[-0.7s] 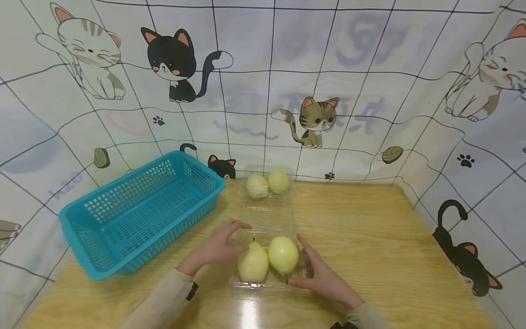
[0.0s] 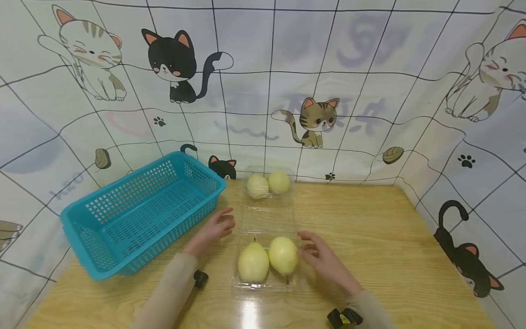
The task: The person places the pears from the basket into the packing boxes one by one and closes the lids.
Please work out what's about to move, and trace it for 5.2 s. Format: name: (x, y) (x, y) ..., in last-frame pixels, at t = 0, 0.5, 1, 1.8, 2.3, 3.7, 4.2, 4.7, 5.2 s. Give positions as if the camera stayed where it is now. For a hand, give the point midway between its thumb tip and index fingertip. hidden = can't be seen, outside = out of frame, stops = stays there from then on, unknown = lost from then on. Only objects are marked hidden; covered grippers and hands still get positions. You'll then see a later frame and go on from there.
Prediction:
left hand: (236, 216) (241, 216) (241, 217) (243, 219) (243, 220) (244, 216) (242, 219) (238, 223) (237, 229)
right hand: (301, 242) (302, 228) (301, 222) (299, 221) (299, 224) (303, 220) (307, 219) (311, 226) (317, 242)

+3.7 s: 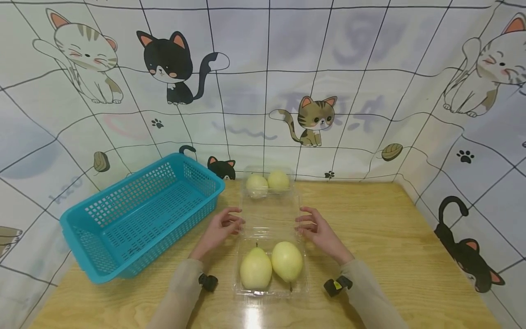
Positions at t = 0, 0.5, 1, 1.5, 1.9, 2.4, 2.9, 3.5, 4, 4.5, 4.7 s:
clear plastic clamshell box: (271, 259) (271, 259) (271, 259) (271, 260) (272, 264) (272, 265) (272, 264) (274, 251) (275, 240) (276, 235) (275, 233)
yellow pear: (256, 269) (256, 269) (256, 269) (256, 269) (256, 269) (256, 269) (256, 264) (260, 251) (262, 240) (262, 235) (262, 235)
left hand: (244, 217) (242, 219) (238, 224) (236, 230) (235, 236) (238, 253) (240, 254) (245, 242) (247, 236) (248, 232) (249, 231)
right hand: (303, 219) (307, 218) (310, 225) (317, 241) (317, 251) (318, 256) (310, 263) (310, 251) (310, 240) (309, 233) (309, 232)

